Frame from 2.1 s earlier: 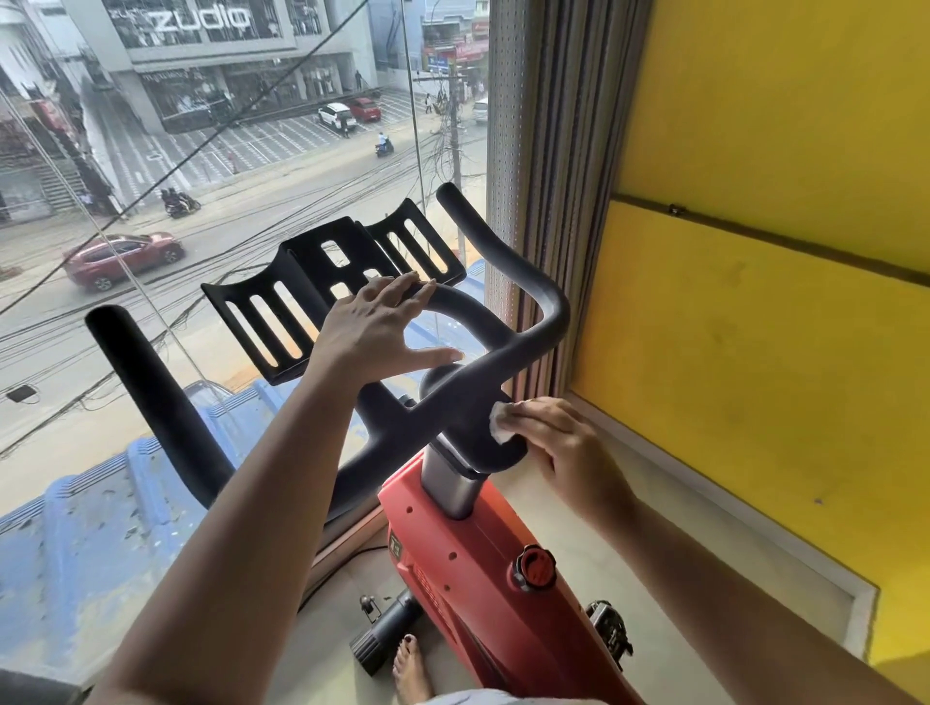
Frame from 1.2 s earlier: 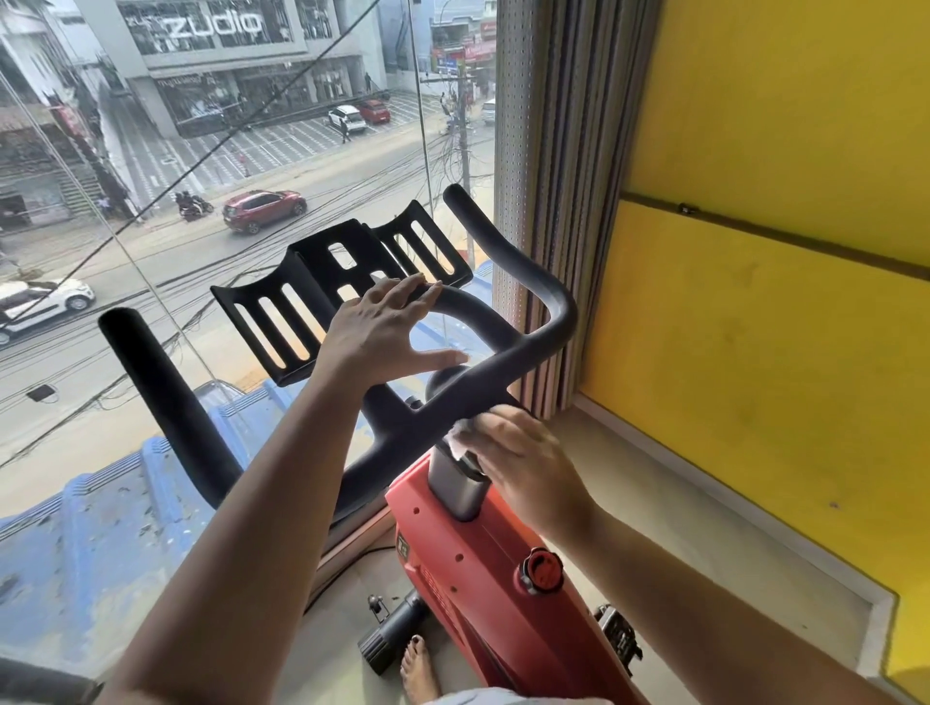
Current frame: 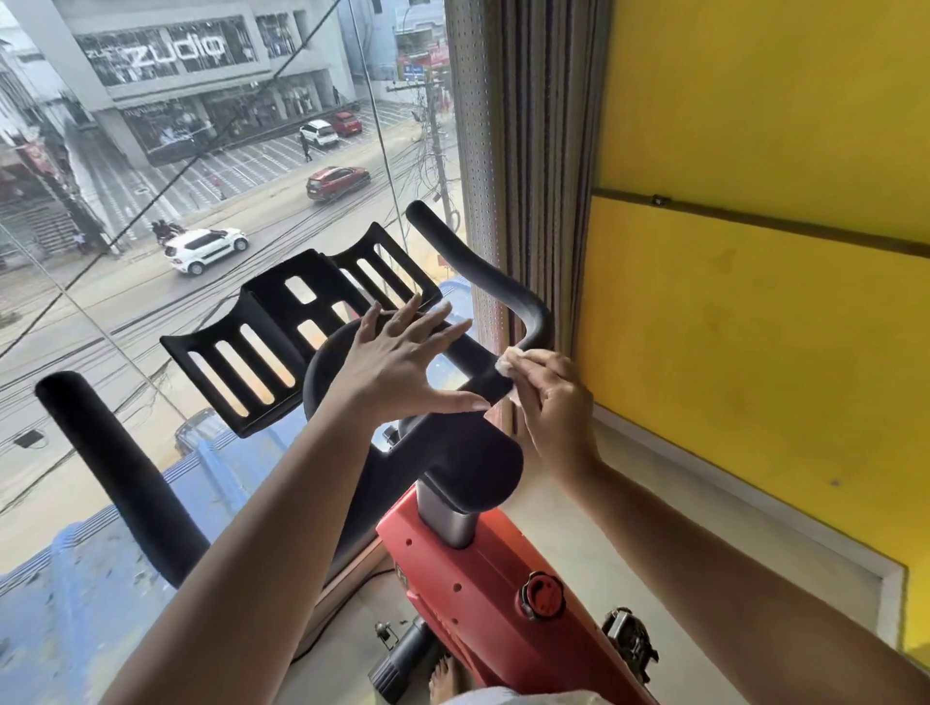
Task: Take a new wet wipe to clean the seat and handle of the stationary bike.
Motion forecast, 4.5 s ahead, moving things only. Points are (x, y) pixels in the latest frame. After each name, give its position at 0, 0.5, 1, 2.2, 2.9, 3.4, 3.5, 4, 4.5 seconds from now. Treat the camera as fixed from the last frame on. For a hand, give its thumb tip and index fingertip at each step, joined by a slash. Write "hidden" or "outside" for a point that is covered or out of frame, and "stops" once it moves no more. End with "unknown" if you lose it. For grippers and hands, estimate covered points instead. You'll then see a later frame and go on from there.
white wet wipe: (507, 363) (544, 347) (544, 347) (477, 372) (515, 322) (544, 325) (547, 326) (514, 286) (491, 269)
left hand: (488, 399)/(472, 314) (488, 394)/(473, 314) (495, 393)/(476, 310) (488, 410)/(470, 303) (510, 385)/(494, 303) (516, 364)/(466, 275) (513, 367)/(470, 278) (511, 365)/(460, 281) (444, 334)/(421, 282)
right hand: (521, 362)/(521, 350) (546, 353)/(546, 337) (550, 350)/(551, 334) (500, 369)/(481, 366) (533, 316)/(519, 318) (550, 337)/(551, 327) (553, 335)/(552, 324) (517, 288)/(521, 285) (484, 266)/(493, 266)

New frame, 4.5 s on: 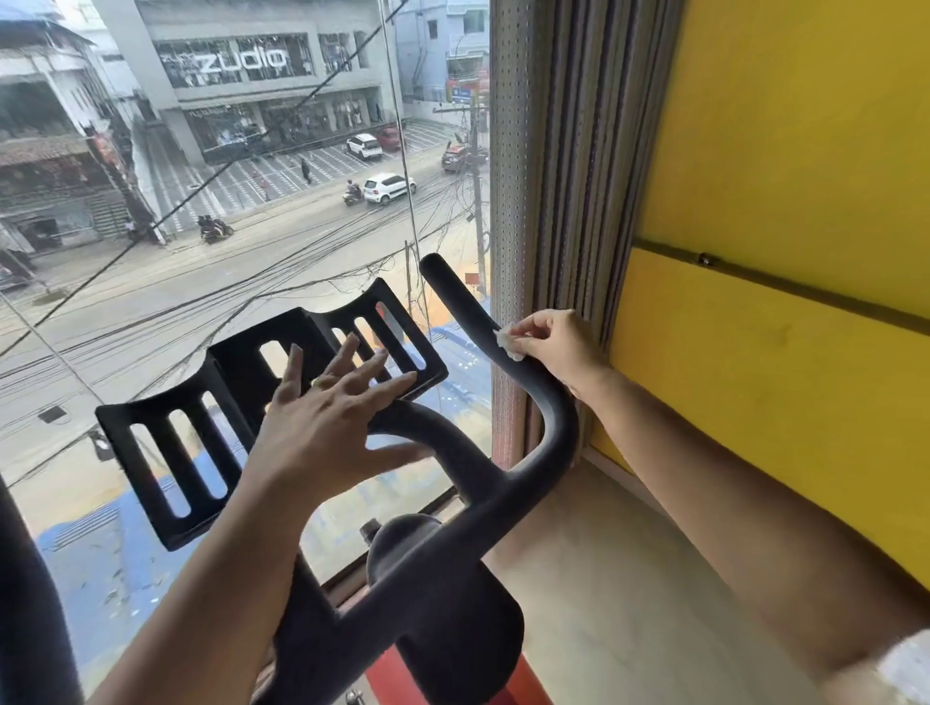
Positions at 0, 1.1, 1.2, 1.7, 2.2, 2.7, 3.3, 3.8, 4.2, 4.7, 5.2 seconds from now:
white wet wipe: (509, 342) (471, 298) (474, 304) (430, 247) (410, 254) hidden hidden (496, 376) (515, 396) (527, 403) (533, 436)
left hand: (435, 448)/(420, 361) (401, 412)/(359, 319) (400, 413)/(359, 320) (405, 409)/(363, 320) (403, 410)/(362, 320) (401, 409)/(358, 317) stops
right hand: (500, 338)/(510, 337) (467, 297)/(467, 306) (474, 304)/(467, 313) (432, 250)/(427, 255) (413, 264)/(418, 269) (438, 284)/(412, 269) (463, 316)/(437, 312) (506, 386)/(497, 392) (520, 387)/(497, 376) (544, 401)/(518, 383) (547, 438)/(532, 426)

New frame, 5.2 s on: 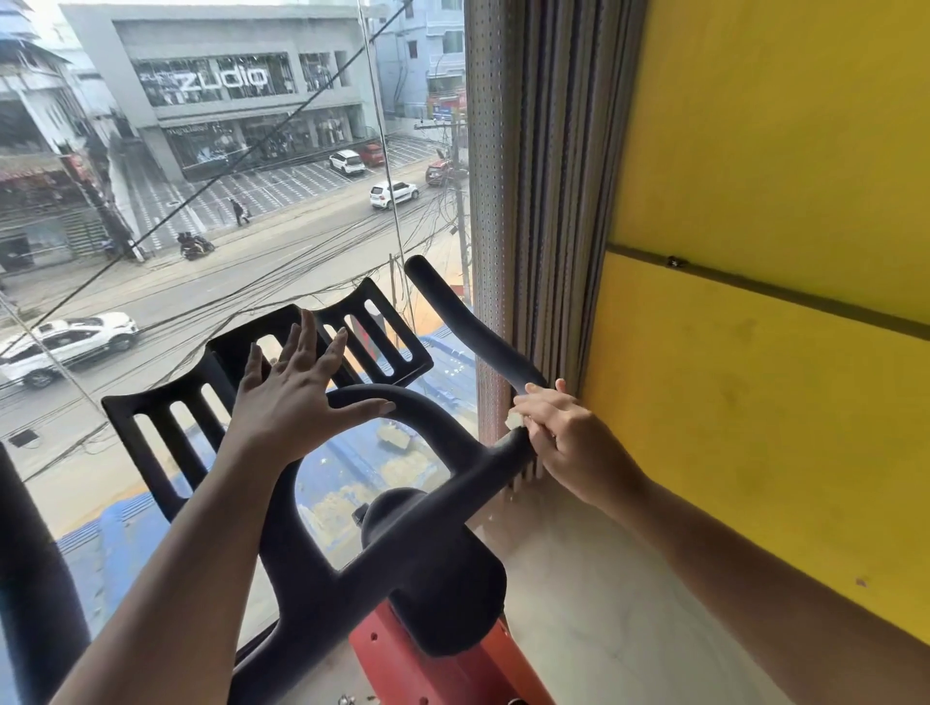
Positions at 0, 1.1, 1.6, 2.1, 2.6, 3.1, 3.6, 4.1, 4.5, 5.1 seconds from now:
white wet wipe: (514, 419) (524, 403) (517, 367) (494, 357) (454, 318) (453, 308) (413, 257) (399, 274) (393, 291) (265, 309)
left hand: (391, 397)/(348, 318) (392, 398)/(348, 317) (392, 397)/(347, 317) (390, 396)/(346, 315) (391, 396)/(348, 314) (392, 396)/(347, 315) (393, 396)/(348, 315) (390, 393)/(348, 316) (388, 395)/(347, 322) (229, 405)/(206, 349)
right hand: (527, 419)/(514, 410) (541, 413)/(525, 391) (525, 369)/(522, 351) (505, 358)/(502, 343) (461, 311)/(462, 306) (459, 305)/(461, 305) (422, 251)/(424, 249) (405, 266)/(407, 260) (413, 285)/(392, 283) (278, 322)/(258, 297)

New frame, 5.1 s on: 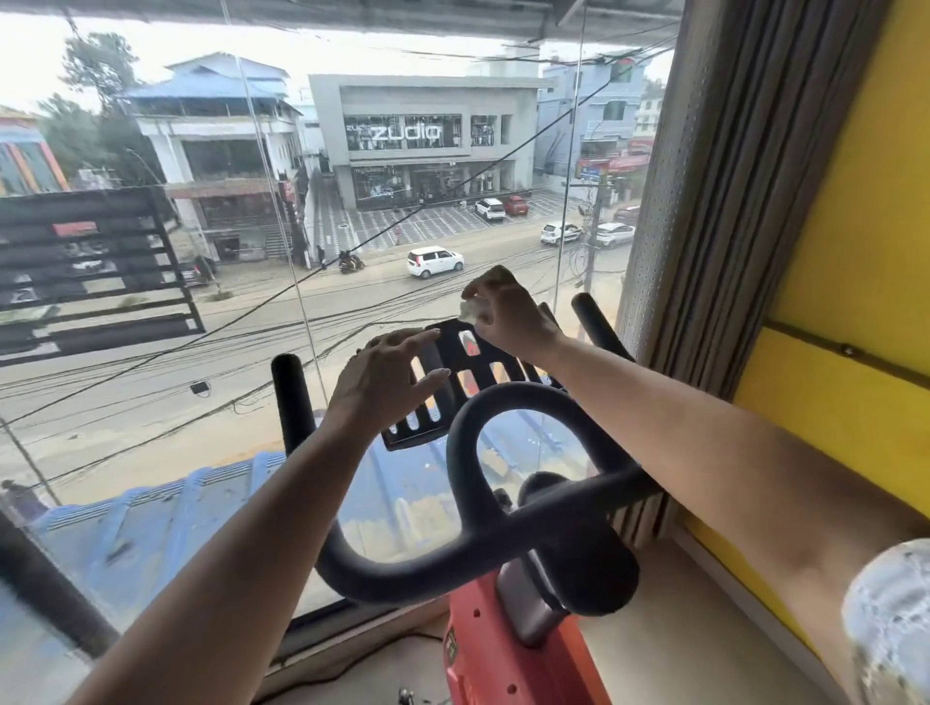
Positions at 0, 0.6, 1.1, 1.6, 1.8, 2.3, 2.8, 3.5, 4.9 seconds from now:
white wet wipe: (472, 310) (313, 408) (319, 496) (334, 512) (346, 534) (309, 403) (317, 423) hidden hidden
left hand: (441, 372)/(432, 329) (365, 506)/(275, 459) (392, 561)/(290, 494) (385, 561)/(289, 490) (375, 563)/(290, 488) (366, 535)/(287, 483) (358, 518)/(279, 470) (365, 519)/(288, 470) (369, 542)/(309, 511)
right hand: (480, 321)/(469, 300) (314, 400)/(323, 395) (334, 501)/(318, 496) (341, 512)/(327, 508) (349, 528)/(335, 524) (309, 397)/(302, 394) (329, 411)/(303, 406) (272, 390)/(257, 399) (286, 474)/(286, 484)

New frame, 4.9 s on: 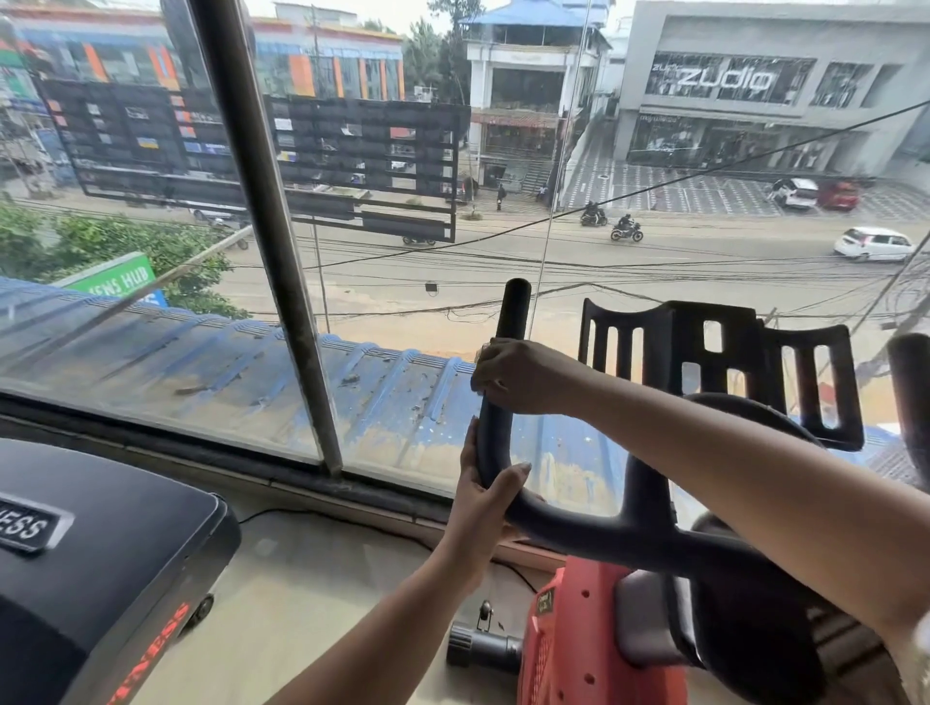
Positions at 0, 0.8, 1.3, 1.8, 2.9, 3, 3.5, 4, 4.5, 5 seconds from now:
white wet wipe: hidden (477, 399) (492, 390) (500, 373) (527, 332) (526, 355) (519, 464) (553, 500) (527, 513) (491, 522)
left hand: (532, 473)/(493, 420) (530, 468)/(495, 419) (533, 471)/(495, 420) (542, 470)/(487, 391) (519, 417)/(490, 369) (515, 401)/(492, 361) (502, 385)/(494, 347) (507, 392)/(495, 351) (514, 400)/(503, 357) (512, 401)/(498, 351)
right hand: (487, 382)/(483, 390) (505, 398)/(477, 400) (496, 389)/(495, 392) (509, 373)/(495, 376) (544, 341)/(526, 333) (536, 359)/(521, 355) (532, 473)/(515, 479) (582, 490)/(574, 511) (540, 522)/(522, 511) (482, 513)/(485, 492)

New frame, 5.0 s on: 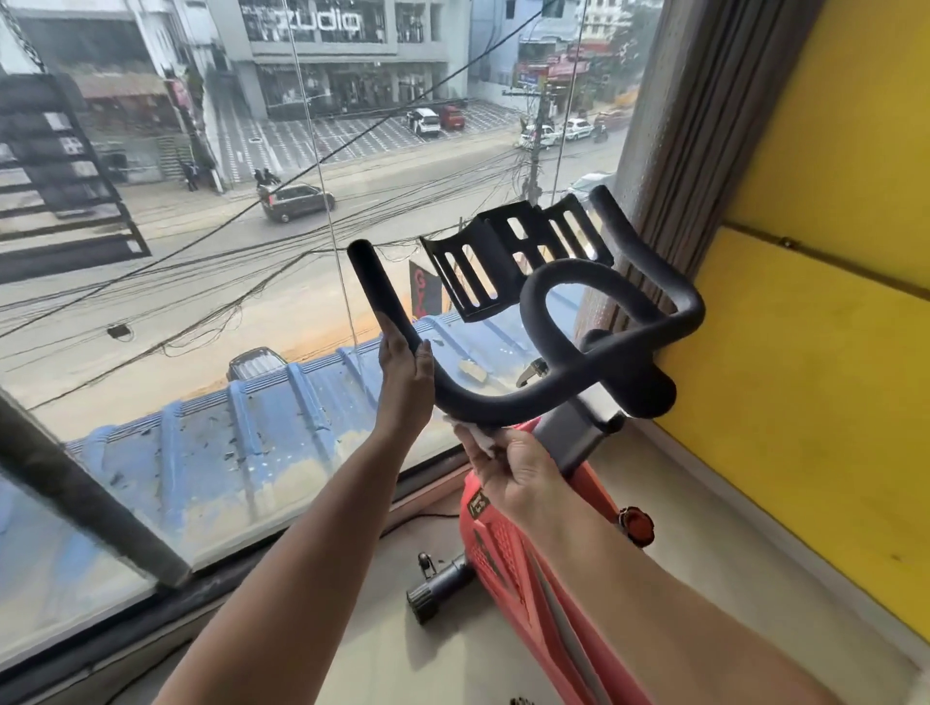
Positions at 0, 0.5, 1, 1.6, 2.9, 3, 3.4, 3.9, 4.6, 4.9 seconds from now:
white wet wipe: (481, 435) (597, 395) hidden hidden (564, 307) (564, 307) (552, 308) (573, 281) (602, 243) (583, 255)
left hand: (424, 344)/(382, 311) (438, 358)/(400, 320) (460, 371)/(399, 353) (476, 373)/(415, 327) (533, 294)/(524, 266) (534, 294)/(525, 267) (533, 291)/(526, 262) (532, 293)/(525, 265) (581, 269)/(572, 243) (580, 269)/(572, 241)
right hand: (467, 436)/(465, 417) (602, 394)/(602, 375) (560, 399)/(543, 371) (537, 320)/(537, 336) (574, 320)/(560, 320) (563, 328)/(552, 321) (578, 309)/(566, 317) (599, 291)/(593, 297) (604, 243)/(591, 240) (607, 269)/(584, 271)

